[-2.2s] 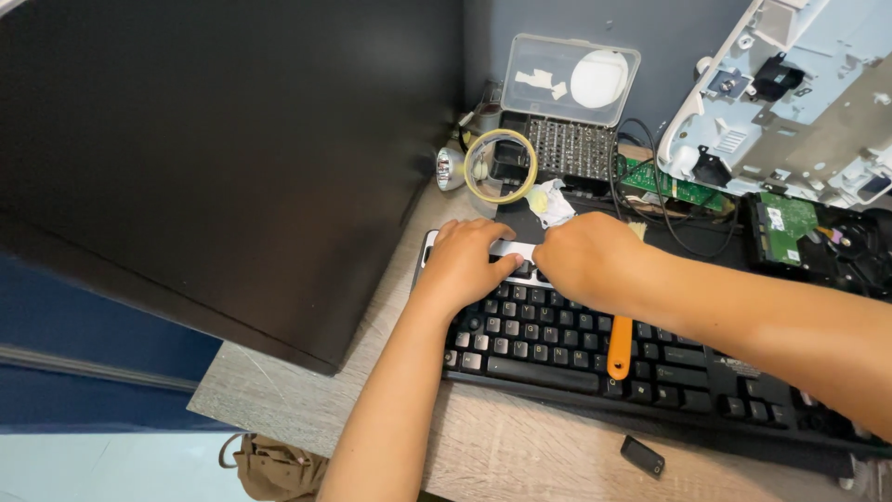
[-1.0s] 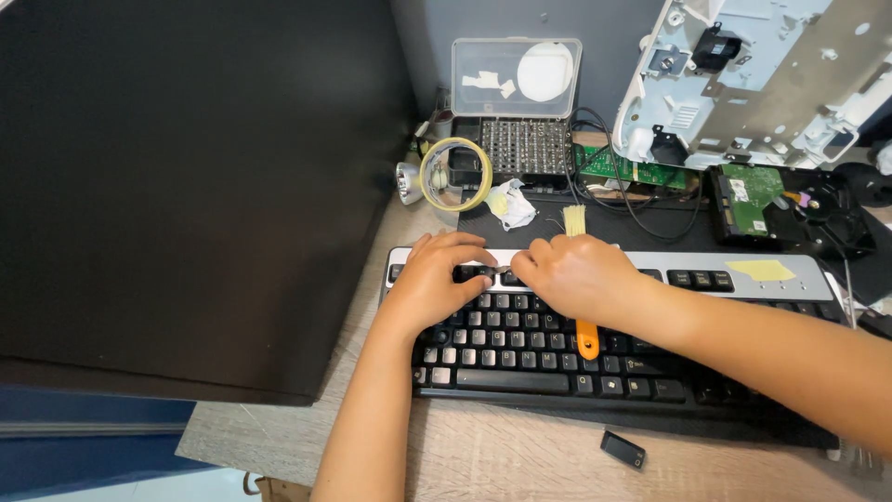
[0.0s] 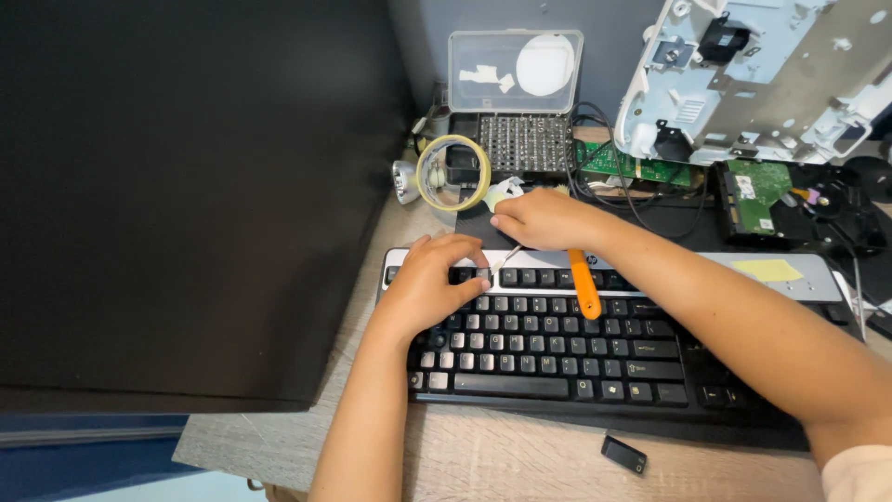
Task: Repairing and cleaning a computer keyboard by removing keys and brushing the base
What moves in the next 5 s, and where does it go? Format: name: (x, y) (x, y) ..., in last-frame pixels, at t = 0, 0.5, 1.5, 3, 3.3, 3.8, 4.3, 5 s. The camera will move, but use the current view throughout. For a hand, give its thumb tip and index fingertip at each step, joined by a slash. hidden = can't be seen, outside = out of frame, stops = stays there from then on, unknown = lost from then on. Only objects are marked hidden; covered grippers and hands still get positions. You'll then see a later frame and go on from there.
thin metal pry tool: (517, 248) (527, 251) (523, 233) (516, 260) (513, 265) (514, 276) (546, 266) hidden
left hand: (486, 284)/(486, 267) (486, 283)/(490, 265) (487, 284)/(496, 265) (482, 283)/(487, 267) (482, 282)/(487, 267) (483, 281)/(488, 267) (483, 279)/(489, 268) (481, 265)/(489, 259)
right hand: (495, 219)/(489, 221) (537, 247)/(525, 246) (517, 273)/(505, 239) (542, 259)/(526, 256) (549, 253)/(534, 265) (532, 278)/(535, 279) (514, 283)/(514, 280) (520, 268)/(511, 263)

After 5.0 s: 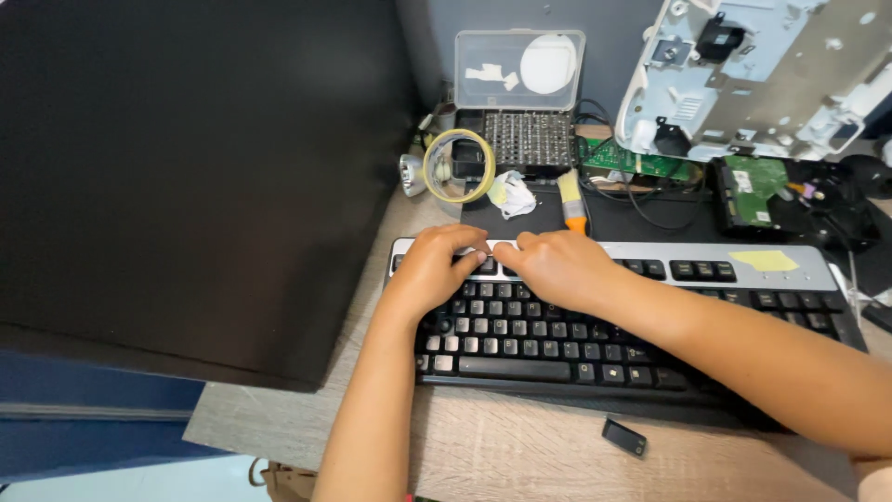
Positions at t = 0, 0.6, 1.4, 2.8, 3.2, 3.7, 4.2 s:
thin metal pry tool: hidden hidden (555, 267) (550, 264) (547, 263) (507, 250) (554, 250)
left hand: (482, 255)/(489, 250) (481, 268)/(488, 259) (482, 269)/(488, 255) (488, 274)/(496, 242) (490, 271)/(498, 243) (467, 252)/(487, 234) (448, 234)/(470, 220)
right hand: (519, 259)/(510, 254) (523, 260)/(525, 265) (531, 274)/(500, 258) (518, 271)/(492, 252) (530, 274)/(492, 255) (526, 259)/(516, 251) (533, 263)/(515, 258)

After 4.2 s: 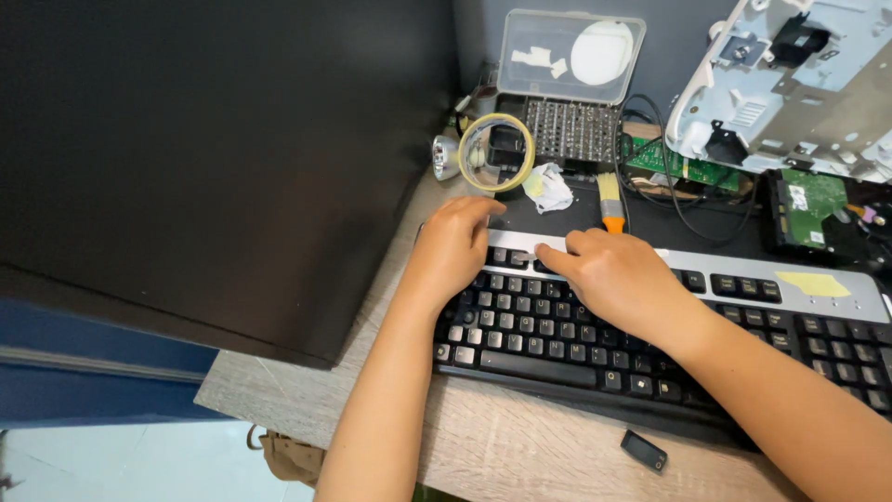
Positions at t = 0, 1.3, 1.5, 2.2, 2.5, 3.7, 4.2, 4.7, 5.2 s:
thin metal pry tool: (592, 252) (577, 279) (577, 282) (570, 306) (601, 311) (602, 315) (604, 315) (597, 319) (597, 321)
left hand: (482, 225)/(506, 213) (520, 300)/(513, 231) (519, 300)/(512, 231) (521, 303)/(515, 232) (524, 314)/(516, 232) (514, 317)/(523, 290) (517, 316)/(512, 307) (518, 316)/(515, 306) (522, 317)/(519, 301)
right hand: (569, 264)/(550, 257) (559, 299)/(568, 307) (557, 306)/(562, 311) (572, 312)/(571, 305) (575, 318)/(562, 309) (577, 317)/(560, 307) (556, 317)/(548, 306) (566, 333)/(540, 312) (564, 328)/(543, 309)

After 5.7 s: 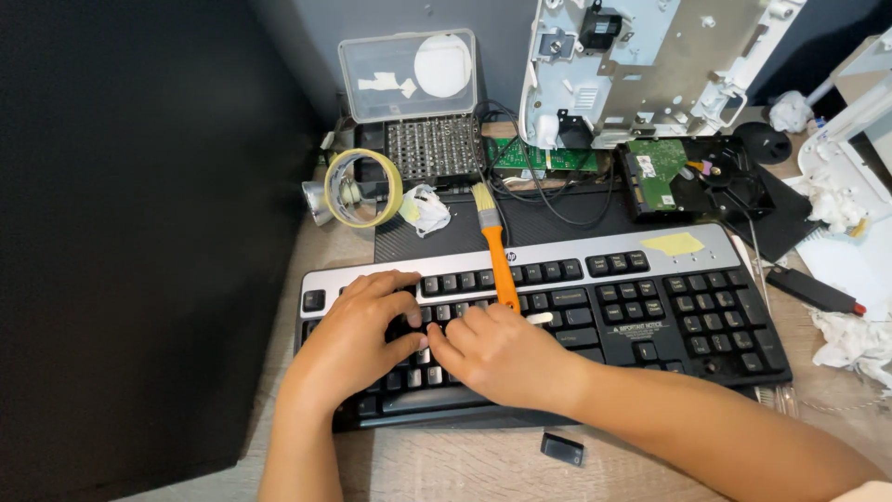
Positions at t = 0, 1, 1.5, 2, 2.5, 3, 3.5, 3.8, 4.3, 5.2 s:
thin metal pry tool: (491, 326) (496, 325) (494, 322) (488, 319) (489, 325) (493, 325) (495, 324) (498, 316) (486, 259) (630, 332)
left hand: (418, 341)/(415, 330) (417, 339)/(413, 325) (417, 338)/(413, 324) (413, 339)/(412, 323) (413, 339)/(413, 322) (414, 338)/(415, 322) (414, 338)/(414, 319) (416, 336)/(415, 314) (460, 350)/(445, 286) (525, 403)/(514, 278)
right hand: (454, 347)/(437, 331) (460, 337)/(439, 329) (475, 331)/(453, 322) (466, 333)/(456, 329) (460, 331)/(443, 324) (476, 330)/(442, 323) (480, 332)/(442, 322) (469, 327)/(453, 319) (496, 268)/(469, 251) (616, 367)/(610, 376)

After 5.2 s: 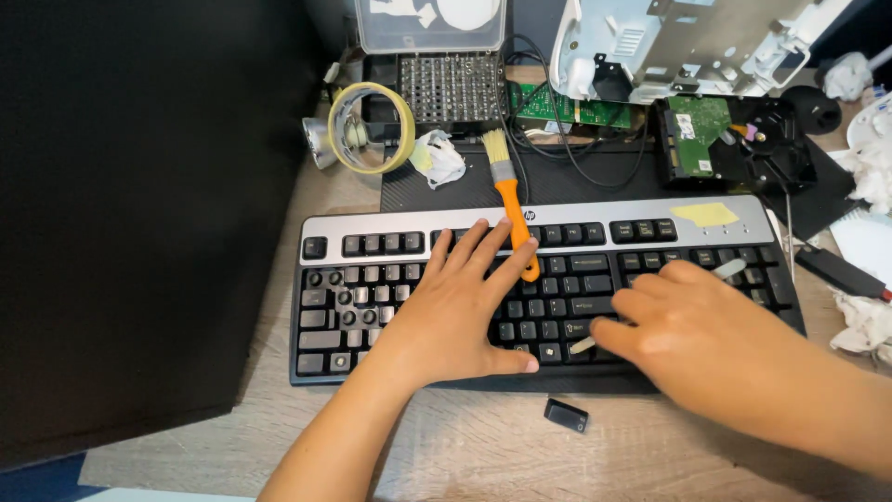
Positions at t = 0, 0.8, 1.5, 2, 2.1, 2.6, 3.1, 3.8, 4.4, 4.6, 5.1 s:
thin metal pry tool: (652, 307) (636, 316) (624, 329) (621, 334) (621, 332) (638, 325) (684, 318) (681, 327) (699, 318) (690, 322) (690, 331)
left hand: (534, 371)/(535, 241) (548, 350)/(529, 231) (538, 360)/(555, 290) (563, 371)/(567, 341) (563, 371)/(567, 341) (566, 371)/(568, 347) (584, 386)/(586, 338) (596, 392)/(600, 352) (615, 365)/(615, 341) (619, 358)/(611, 343) (624, 361)/(612, 349)
right hand: (633, 341)/(626, 350) (617, 351)/(597, 348) (594, 352)/(589, 337) (613, 348)/(592, 337) (613, 347)/(592, 339) (658, 349)/(634, 328) (692, 347)/(679, 336) (649, 353)/(653, 344) (655, 348)/(630, 337) (656, 348)/(628, 336) (646, 357)/(629, 339)

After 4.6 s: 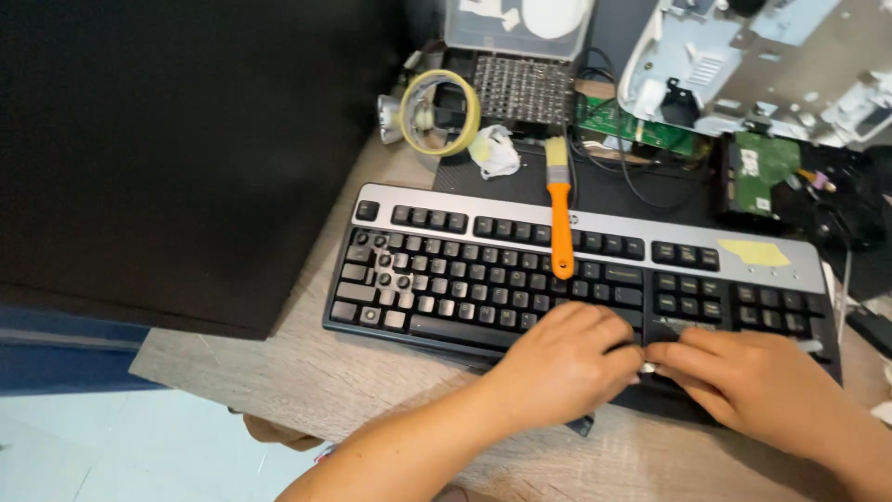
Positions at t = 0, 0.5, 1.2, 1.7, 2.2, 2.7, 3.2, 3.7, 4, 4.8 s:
thin metal pry tool: (718, 358) (716, 366) (715, 362) (713, 362) (706, 366) (695, 357) (710, 351) (697, 356) (700, 352) (712, 374)
right hand: (677, 378)/(650, 360) (665, 383)/(651, 363) (683, 380)/(661, 358) (669, 376)/(648, 358) (683, 387)/(683, 380) (678, 370)/(682, 348) (663, 369)/(679, 356) (667, 365)/(689, 364) (667, 362)/(692, 359) (665, 381)/(689, 371)

